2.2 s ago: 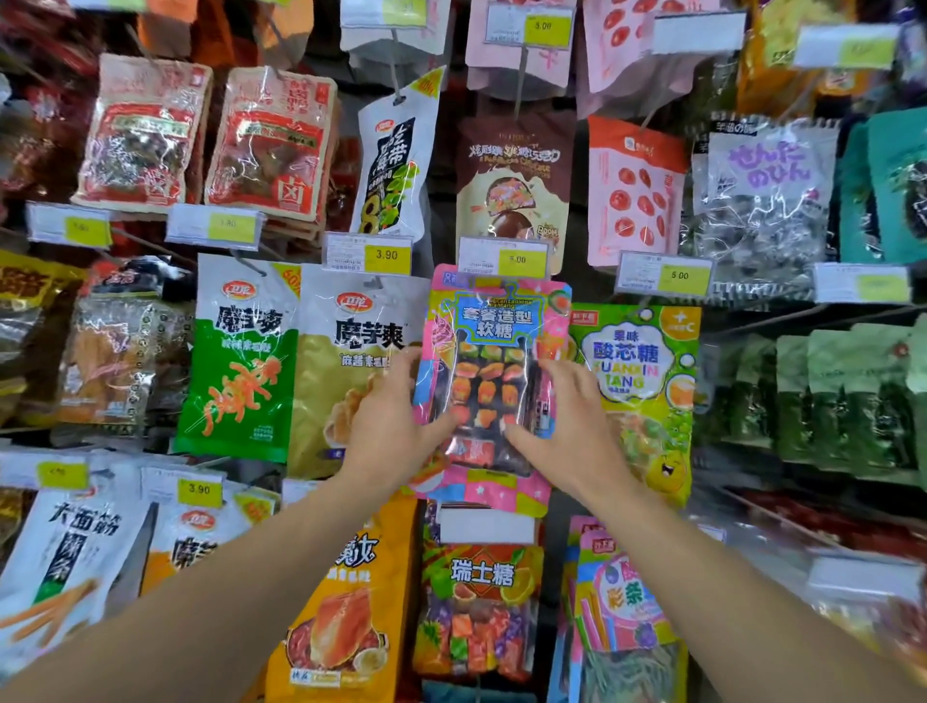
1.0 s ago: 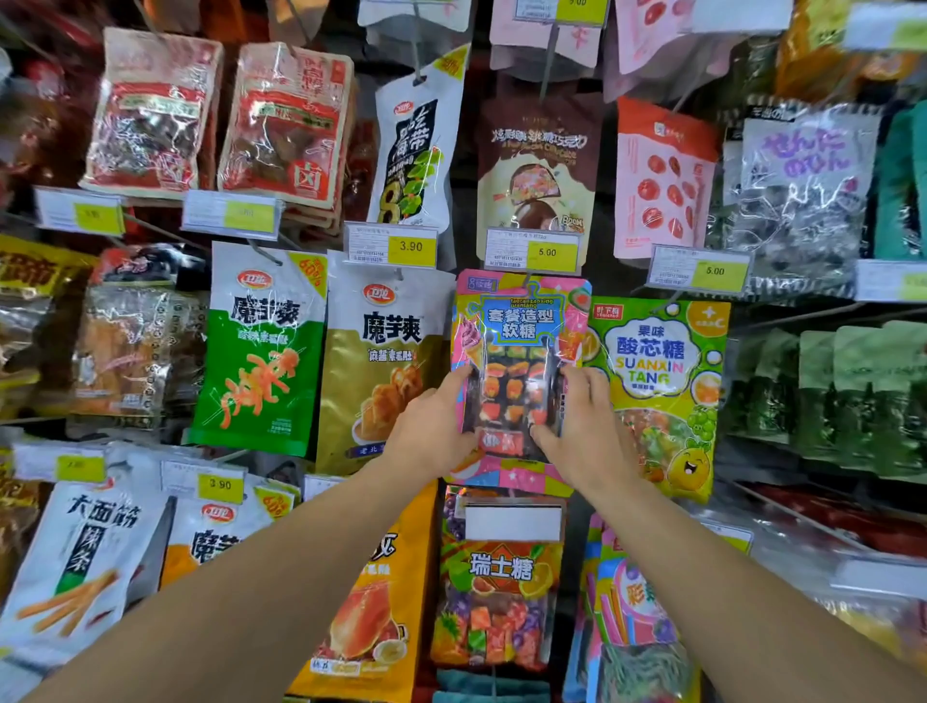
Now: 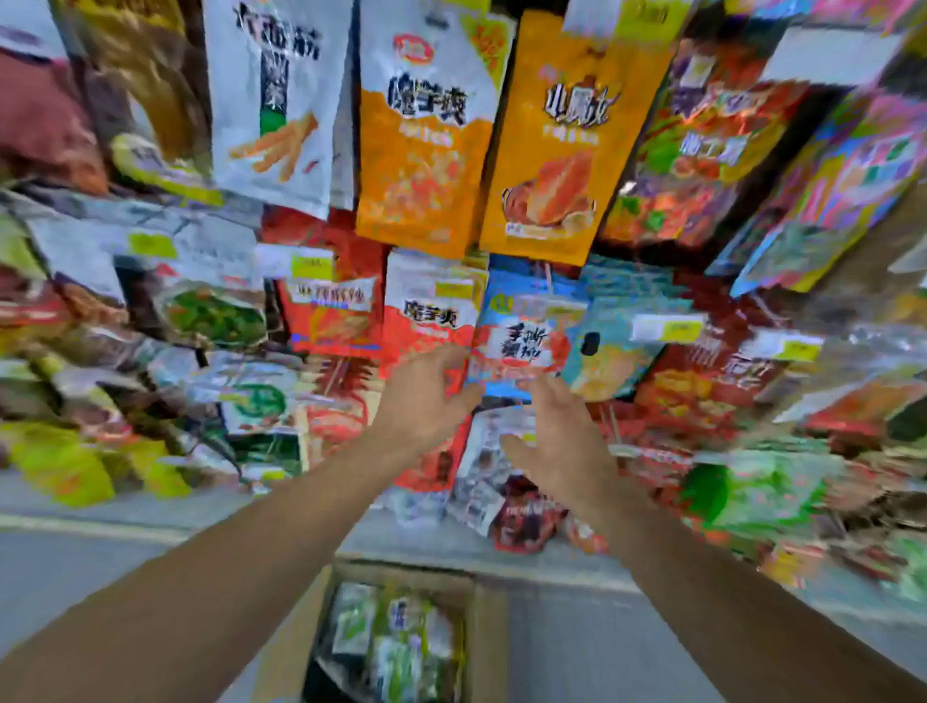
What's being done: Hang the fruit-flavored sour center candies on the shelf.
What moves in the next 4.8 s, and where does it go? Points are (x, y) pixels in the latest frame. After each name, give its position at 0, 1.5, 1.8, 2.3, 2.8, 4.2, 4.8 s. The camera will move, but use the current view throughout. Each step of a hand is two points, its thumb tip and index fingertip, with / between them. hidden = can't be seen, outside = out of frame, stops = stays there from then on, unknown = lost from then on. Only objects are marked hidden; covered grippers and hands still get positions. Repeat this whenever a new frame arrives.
green and yellow sour center candy bag: (420, 620) (406, 630) (403, 610) (402, 616) (399, 566) hidden outside
left hand: (482, 392)/(472, 368) (378, 670)/(373, 664) (388, 650)/(378, 650) (387, 634)/(386, 630) (376, 583)/(378, 574) outside outside
right hand: (505, 441)/(522, 397) (413, 668)/(422, 635) (423, 626)/(428, 619) (422, 617)/(421, 623) (425, 563)/(422, 565) outside outside

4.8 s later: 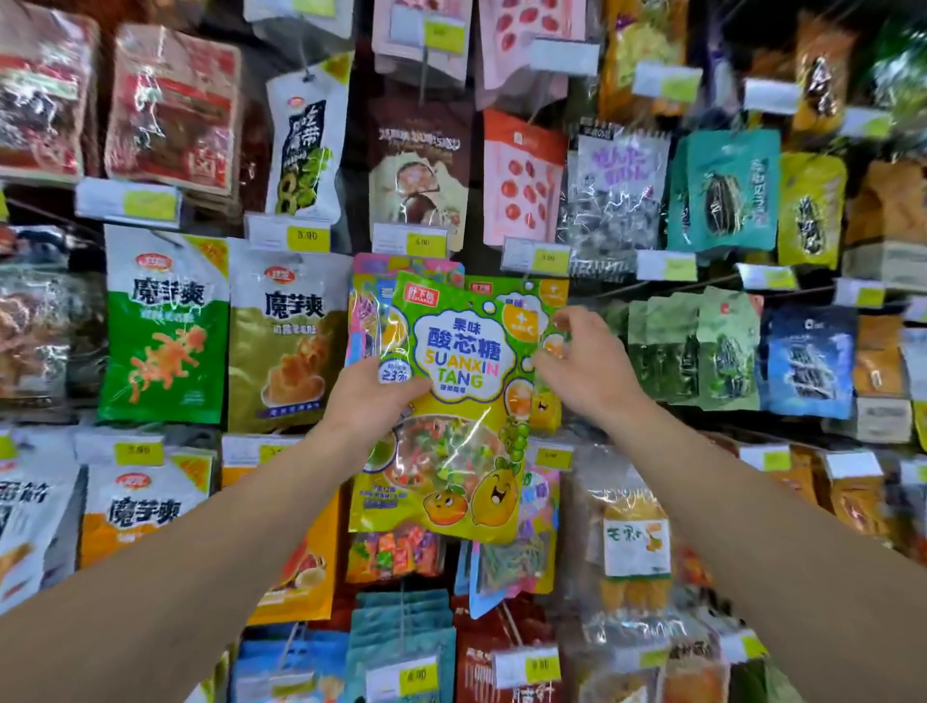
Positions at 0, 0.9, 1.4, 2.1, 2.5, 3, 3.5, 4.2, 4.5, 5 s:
green and yellow sour center candy bag: (450, 407) (527, 362) (526, 353) (534, 350) (528, 356) (531, 353) (539, 364) (528, 353) stops
white and yellow flip-up price tag: (536, 258) (536, 238) (538, 239) (536, 241) (535, 245) (534, 244) (534, 243) (532, 242) (531, 242) (536, 255)
left hand: (437, 375)/(422, 366) (513, 326)/(492, 330) (516, 309)/(470, 302) (513, 313)/(496, 320) (514, 316)/(490, 320) (511, 313)/(491, 317) (517, 322)/(507, 327) (513, 309)/(499, 297) (515, 310)/(490, 312) (504, 329)/(487, 352)
right hand: (534, 352)/(552, 318) (565, 240)/(559, 237) (568, 239)/(564, 244) (568, 242)/(557, 244) (570, 244)/(560, 239) (568, 250)/(558, 241) (568, 250)/(558, 238) (568, 247)/(557, 240) (568, 250)/(558, 240) (552, 340)/(568, 300)

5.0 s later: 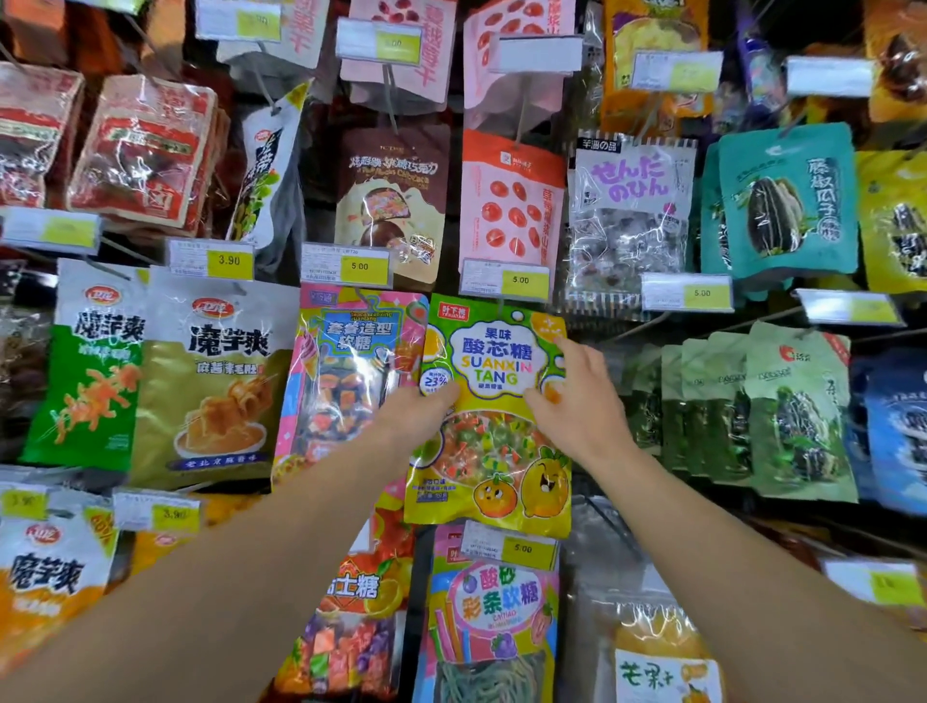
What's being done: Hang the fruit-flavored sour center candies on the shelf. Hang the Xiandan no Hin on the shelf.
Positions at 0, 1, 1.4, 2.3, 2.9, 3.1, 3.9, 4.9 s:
left hand: (458, 373)/(443, 402) (442, 459)/(429, 403) (352, 577)/(359, 525) unknown
right hand: (526, 390)/(552, 339) (505, 441)/(541, 402) (426, 598)/(474, 532) unknown

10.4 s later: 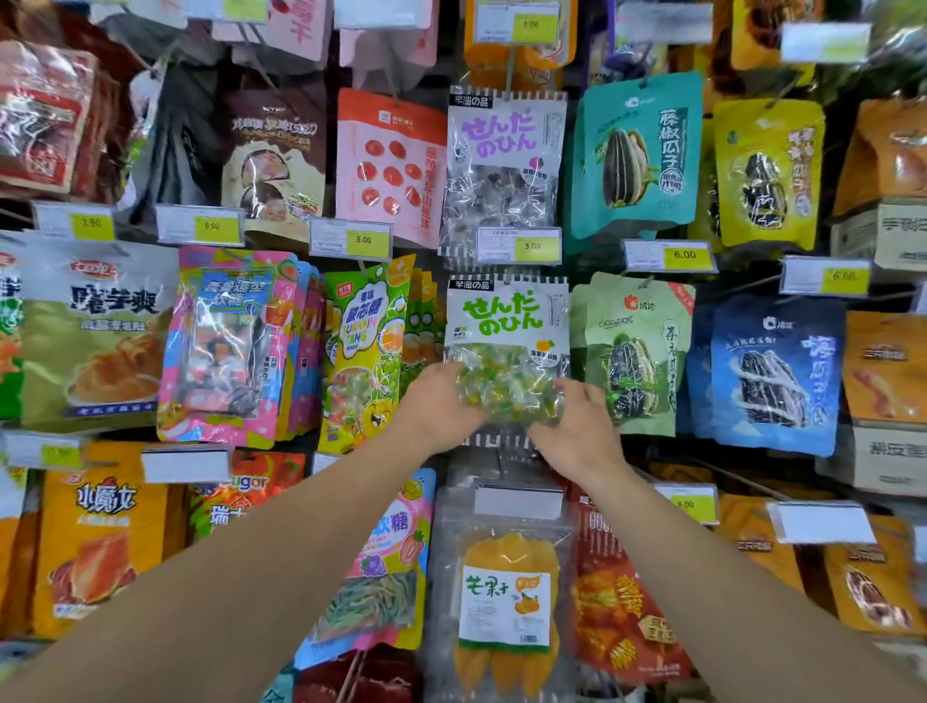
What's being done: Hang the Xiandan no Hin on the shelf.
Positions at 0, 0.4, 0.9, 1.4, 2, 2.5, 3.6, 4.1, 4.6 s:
white and green Xiandan no Hin candy bag: (505, 359) (486, 352) stops
left hand: (482, 409)/(460, 359) (460, 426)/(451, 377) outside/(283, 673) unknown
right hand: (531, 422)/(552, 380) (519, 442)/(554, 399) outside unknown

